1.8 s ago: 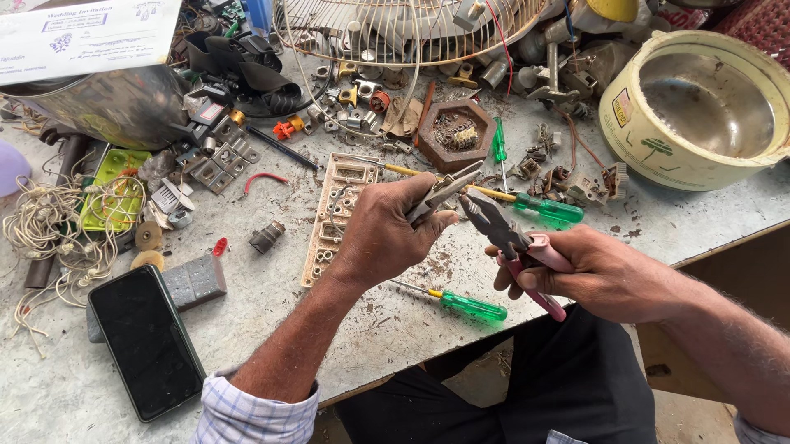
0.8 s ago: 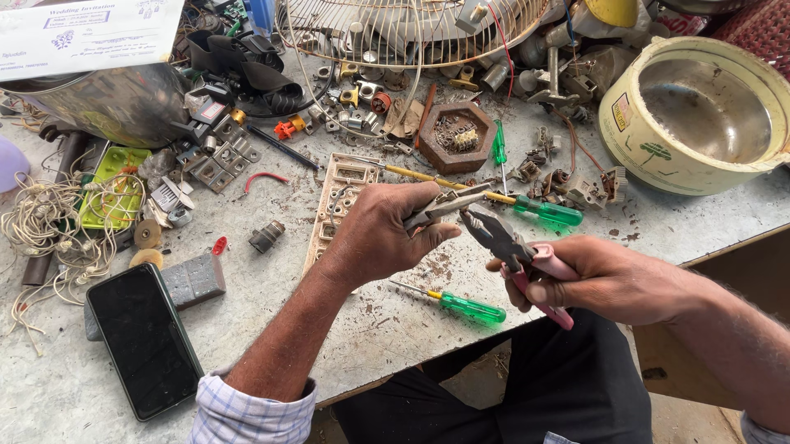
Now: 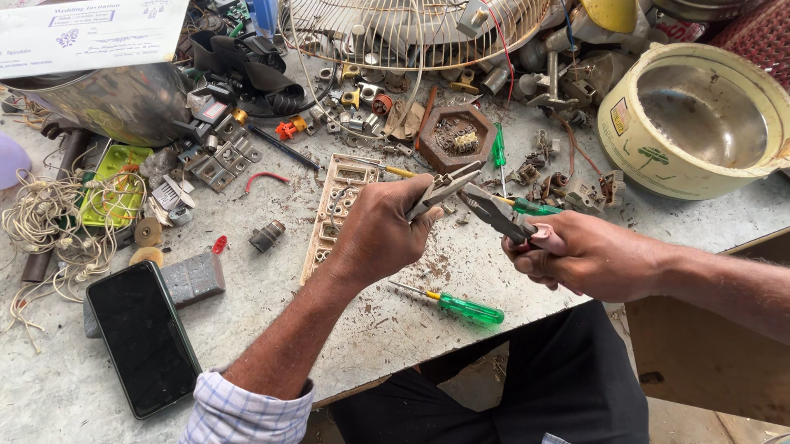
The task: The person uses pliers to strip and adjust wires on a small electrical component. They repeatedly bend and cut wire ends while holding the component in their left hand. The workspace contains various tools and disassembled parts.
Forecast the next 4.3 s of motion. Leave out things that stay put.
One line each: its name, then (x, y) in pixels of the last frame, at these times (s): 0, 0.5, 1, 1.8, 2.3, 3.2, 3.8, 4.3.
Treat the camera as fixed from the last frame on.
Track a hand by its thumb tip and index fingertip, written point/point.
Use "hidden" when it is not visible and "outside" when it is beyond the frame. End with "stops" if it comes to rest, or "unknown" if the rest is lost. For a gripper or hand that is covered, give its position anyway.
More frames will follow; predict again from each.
pink-handled combination pliers: (512, 226) (482, 177) (484, 168) (501, 203) (506, 205) (503, 219) (497, 205) (465, 155)
metal long-nose pliers: (439, 191) (416, 158) (409, 150) (418, 180) (421, 178) (414, 186) (413, 178) (392, 140)
small brass electrical component: (448, 179) (415, 143) (411, 129) (427, 159) (431, 159) (423, 168) (422, 159) (391, 120)
left hand: (441, 212)/(428, 212) (422, 190)/(417, 177) (421, 177)/(412, 172) (430, 198)/(413, 201) (430, 199)/(414, 201) (419, 202)/(411, 200) (417, 192)/(408, 197) (396, 167)/(396, 165)
right hand: (518, 260)/(517, 264) (500, 201)/(508, 194) (510, 194)/(508, 179) (517, 245)/(493, 243) (522, 248)/(500, 241) (526, 269)/(522, 271) (496, 248)/(518, 254) (476, 182)/(483, 190)

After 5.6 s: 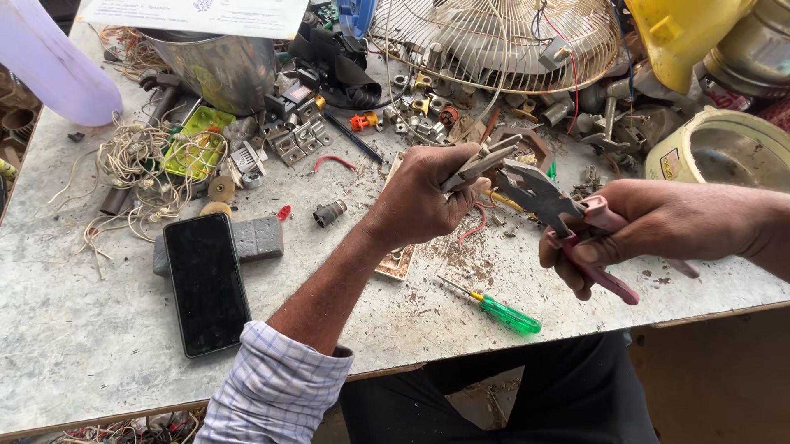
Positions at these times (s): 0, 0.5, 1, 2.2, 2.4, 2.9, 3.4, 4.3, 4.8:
pink-handled combination pliers: (559, 211) (565, 209) (566, 220) (569, 275) (586, 295) (617, 263) (618, 263) (624, 270) (629, 271)
metal long-nose pliers: (474, 166) (478, 172) (484, 179) (477, 209) (494, 234) (543, 319) (549, 314) (532, 312) (530, 310)
small brass electrical component: (484, 150) (488, 156) (495, 164) (483, 192) (497, 220) (556, 305) (563, 300) (545, 305) (547, 303)
left hand: (488, 183)/(471, 182) (487, 186)/(479, 183) (474, 192)/(478, 186) (479, 218)/(473, 229) (484, 234)/(479, 245) (547, 309)/(542, 322) (543, 327)/(542, 321) (535, 363)/(547, 322) (536, 367)/(547, 324)
right hand: (574, 256)/(555, 268) (578, 252)/(564, 264) (569, 261)/(594, 268) (568, 315)/(543, 317) (589, 336)/(554, 330) (597, 302)/(567, 291) (591, 310)/(571, 287) (571, 305)/(573, 272) (578, 306)/(580, 274)

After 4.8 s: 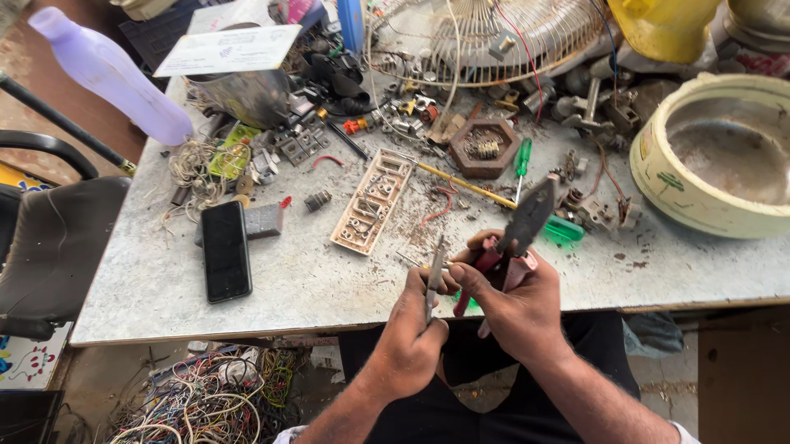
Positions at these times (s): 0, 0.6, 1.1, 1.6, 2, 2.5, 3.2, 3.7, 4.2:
pink-handled combination pliers: (515, 242) (507, 241) (509, 248) (508, 242) (499, 247) (494, 262) (500, 255) (478, 252) (446, 311)
metal long-nose pliers: (434, 276) (434, 278) (428, 273) (422, 269) (420, 272) (420, 271) (422, 287) (394, 285) (371, 278)
small brass electrical component: (443, 269) (440, 268) (438, 262) (435, 259) (429, 262) (427, 264) (436, 272) (407, 269) (381, 267)
left hand: (437, 325)/(447, 288) (444, 304)/(448, 291) (433, 297)/(442, 268) (425, 295)/(433, 274) (427, 300)/(435, 270) (425, 298)/(427, 268) (439, 312)/(435, 267) (418, 294)/(403, 293) (381, 273)/(370, 280)
right hand: (462, 271)/(472, 244) (457, 269)/(467, 243) (451, 270)/(465, 241) (452, 266)/(464, 240) (445, 272)/(456, 243) (435, 277)/(448, 252) (448, 278)/(461, 251) (448, 276)/(448, 260) (426, 362)/(417, 348)

